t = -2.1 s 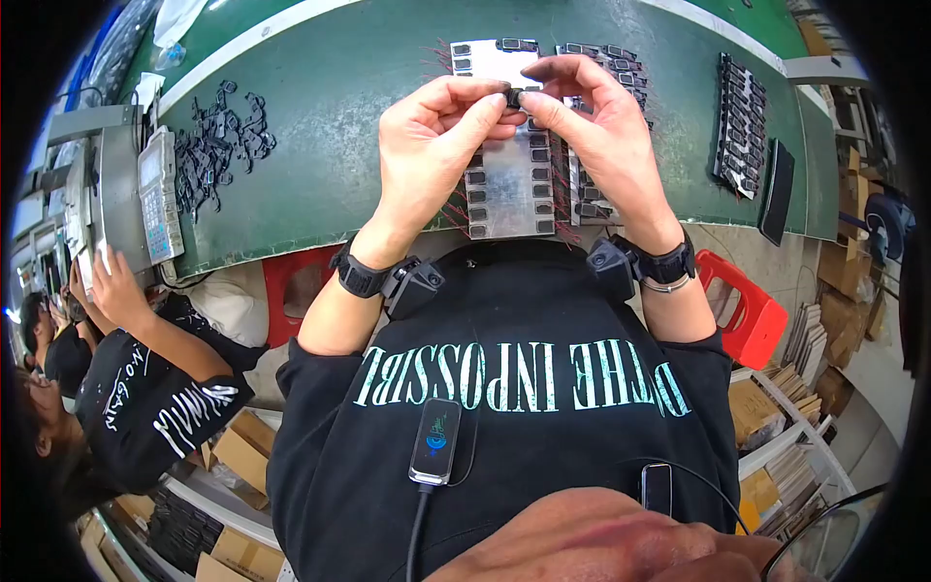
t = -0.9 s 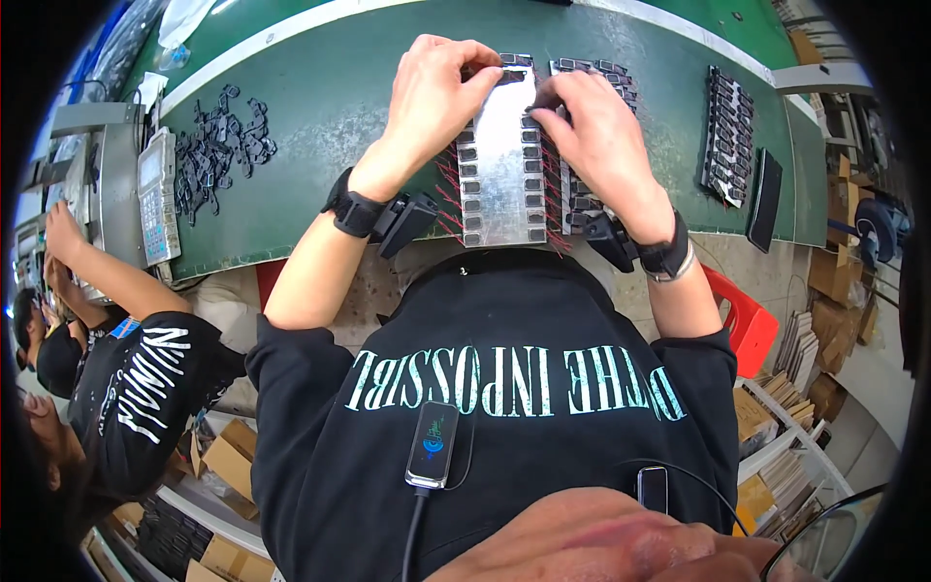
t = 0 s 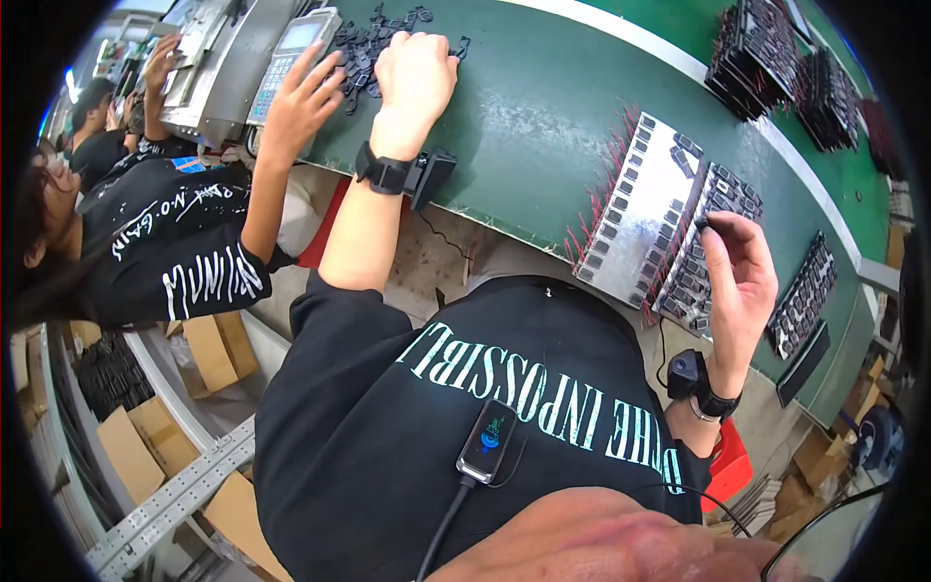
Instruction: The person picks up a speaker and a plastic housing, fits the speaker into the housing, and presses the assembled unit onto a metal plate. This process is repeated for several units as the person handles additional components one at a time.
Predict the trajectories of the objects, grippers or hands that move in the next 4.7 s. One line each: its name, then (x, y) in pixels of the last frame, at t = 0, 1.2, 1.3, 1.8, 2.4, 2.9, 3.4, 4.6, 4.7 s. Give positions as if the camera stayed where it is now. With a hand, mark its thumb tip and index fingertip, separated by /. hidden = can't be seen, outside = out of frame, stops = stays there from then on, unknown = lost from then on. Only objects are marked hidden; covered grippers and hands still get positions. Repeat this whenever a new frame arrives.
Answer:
black plastic housing: hidden (664, 190) (661, 190) (670, 190) (680, 210) (682, 215) (687, 226) (698, 196) (698, 193)
small black speaker with red wires: (703, 224) (674, 194) (671, 196) (676, 194) (682, 211) (683, 215) (689, 227) (698, 196) (698, 193)
left hand: (451, 57)/(437, 56) (661, 208)/(674, 181) (661, 208)/(676, 184) (660, 205)/(680, 176) (669, 213)/(688, 200) (669, 218)/(691, 200) (676, 230)/(695, 218) (687, 196)/(684, 182) (686, 194)/(683, 180)
right hand: (707, 236)/(710, 217) (690, 213)/(691, 192) (682, 210)/(684, 189) (693, 201)/(689, 189) (695, 223)/(694, 209) (695, 226)/(694, 214) (697, 234)/(704, 218) (714, 237)/(719, 226) (712, 235)/(718, 224)

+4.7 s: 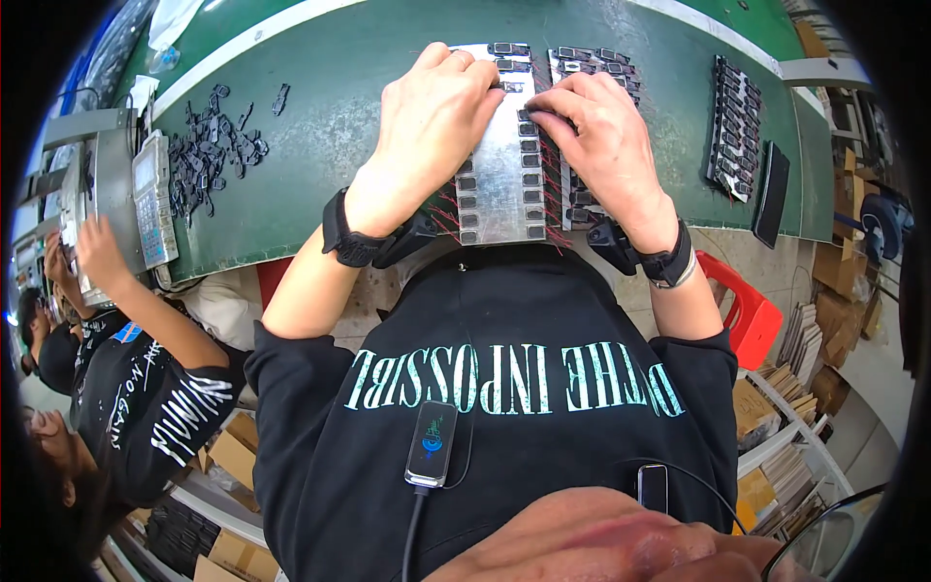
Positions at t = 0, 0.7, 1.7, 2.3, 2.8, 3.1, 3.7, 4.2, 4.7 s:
black plastic housing: (279, 99) (278, 98) (493, 110) (506, 120) (514, 135) (512, 145) (503, 177) (514, 192) (517, 192)
small black speaker with red wires: (527, 113) (562, 88) (514, 111) (511, 117) (517, 131) (516, 139) (508, 165) (520, 175) (521, 182)
left hand: (497, 95)/(486, 86) (286, 103)/(274, 101) (488, 131)/(486, 94) (498, 134)/(503, 102) (495, 136)/(503, 117) (489, 143)/(494, 130) (485, 159)/(481, 151) (489, 161)/(501, 147) (494, 175)/(498, 164)
right hand: (546, 115)/(546, 101) (578, 99)/(576, 84) (529, 111)/(521, 98) (530, 120)/(518, 108) (534, 128)/(521, 116) (528, 134)/(518, 122) (517, 160)/(507, 153) (528, 165)/(509, 164) (525, 174)/(517, 175)

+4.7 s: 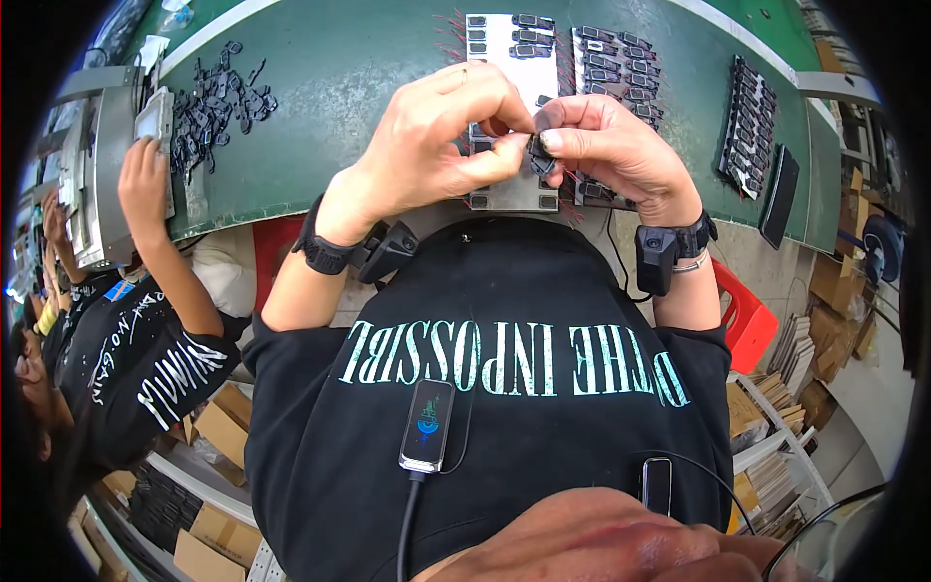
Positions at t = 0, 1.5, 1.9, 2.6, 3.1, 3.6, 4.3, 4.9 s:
black plastic housing: (540, 153) (567, 141) (546, 148) (552, 208) (523, 214) (533, 231) (528, 151) (520, 85)
small black speaker with red wires: (540, 148) (566, 137) (546, 145) (552, 204) (524, 214) (535, 230) (533, 149) (528, 81)
left hand: (512, 139)/(518, 127) (481, 105)/(475, 97) (509, 132)/(525, 122) (526, 189)/(535, 183) (384, 232)/(398, 246) (490, 244)/(489, 217) (502, 207)/(493, 204) (492, 132)/(485, 91)
right hand: (545, 141)/(535, 142) (571, 128)/(550, 125) (554, 134)/(531, 136) (558, 196)/(538, 185) (536, 216)/(530, 195) (551, 239)/(548, 221) (505, 197)/(502, 166) (550, 79)/(539, 63)

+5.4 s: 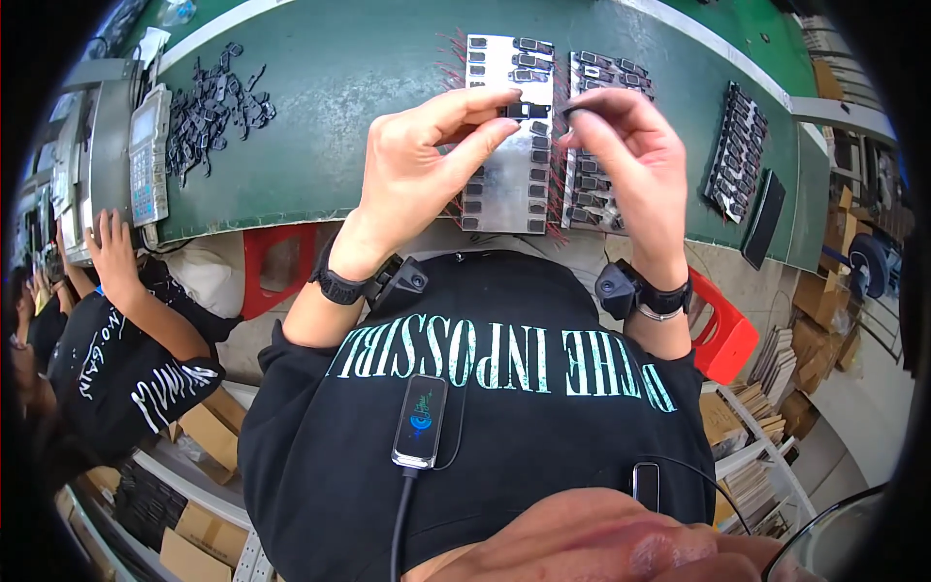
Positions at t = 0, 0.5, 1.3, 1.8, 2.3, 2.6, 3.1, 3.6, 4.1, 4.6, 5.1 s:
black plastic housing: (527, 111) (526, 127) (537, 132) (527, 161) (528, 118) (522, 101) (522, 96) (543, 91) (559, 99) stops
small black speaker with red wires: (522, 111) (528, 127) (539, 132) (532, 125) (526, 118) (520, 101) (517, 96) (538, 90) (554, 98) stops
small black speaker with red wires: hidden hidden hidden hidden hidden (536, 131) (536, 125) (549, 123) (557, 133) (585, 130) (585, 130)
pile of black plastic housings: (215, 112) (215, 112) (215, 112) (215, 112) (215, 112) (215, 112) (215, 112) (215, 112) (227, 112) (281, 105) (307, 100)
left hand: (505, 132)/(509, 96) (517, 143)/(523, 111) (526, 150)/(534, 122) (514, 167)/(519, 154) (512, 123)/(508, 110) (508, 101)/(501, 92) (508, 105)/(503, 94) (507, 99)/(502, 84) (242, 88)/(215, 69) (330, 80)/(306, 41) (241, 111)/(210, 107)
right hand: (586, 114)/(579, 95) (552, 132)/(552, 114) (557, 139)/(551, 111) (545, 173)/(540, 147) (566, 136)/(566, 104) (560, 142)/(556, 127) (551, 136)/(549, 122) (553, 134)/(559, 118) (571, 142)/(573, 126) (593, 136)/(588, 127) (597, 133)/(594, 120)

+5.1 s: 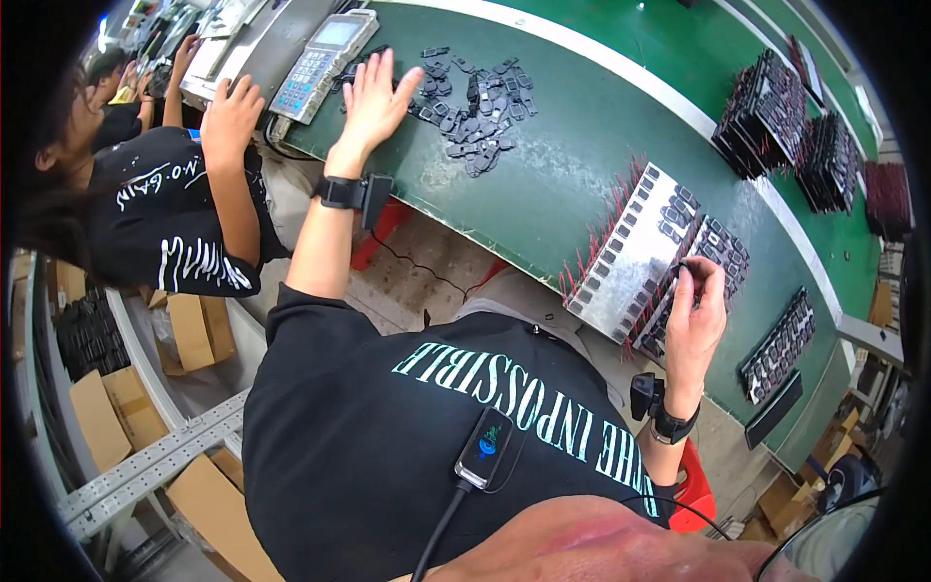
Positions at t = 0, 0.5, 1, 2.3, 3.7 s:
small black speaker with red wires: (679, 268) (678, 259) (674, 266) (723, 305) (680, 259)
left hand: (417, 74)/(391, 50) (574, 179)/(563, 125) (657, 271)/(656, 261) (521, 152)/(513, 149) (671, 251)/(674, 246)
right hand: (687, 274)/(690, 263) (682, 269)/(690, 252) (672, 278)/(680, 264) (726, 313)/(733, 297) (687, 275)/(693, 262)

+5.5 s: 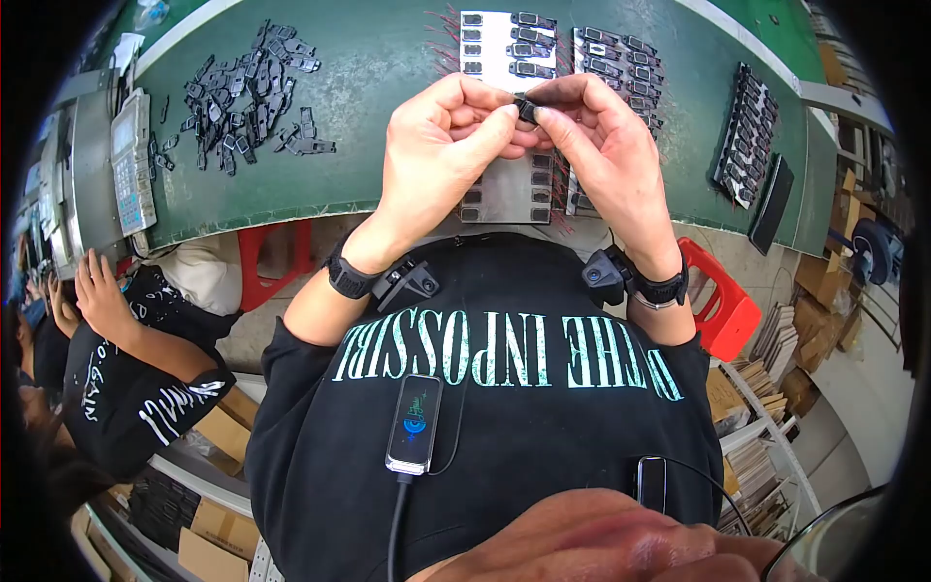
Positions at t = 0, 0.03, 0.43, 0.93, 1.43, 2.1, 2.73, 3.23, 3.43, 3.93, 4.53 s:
small black speaker with red wires: (527, 111) (527, 111) (524, 105) (531, 120) (545, 189) (521, 219) (505, 175) (521, 159) (535, 191) (519, 227) (368, 126)
black plastic housing: (524, 109) (524, 109) (521, 104) (528, 118) (542, 186) (520, 218) (504, 174) (518, 159) (532, 191) (517, 227) (370, 123)
left hand: (511, 111)/(512, 104) (509, 109)/(511, 104) (506, 106)/(508, 103) (515, 123)/(514, 115) (533, 188)/(529, 174) (508, 223)/(506, 213) (494, 190)/(491, 182) (505, 186)/(510, 146) (521, 213)/(524, 174) (502, 227)/(492, 229) (357, 132)/(351, 132)
right hand: (543, 117)/(537, 95) (542, 116)/(536, 95) (548, 119)/(549, 97) (549, 120)/(546, 105) (566, 195)/(560, 173) (536, 222)/(529, 190) (519, 183)/(509, 144) (544, 160)/(527, 129) (558, 190)/(542, 154) (534, 235)/(525, 203) (696, 166)/(691, 149)

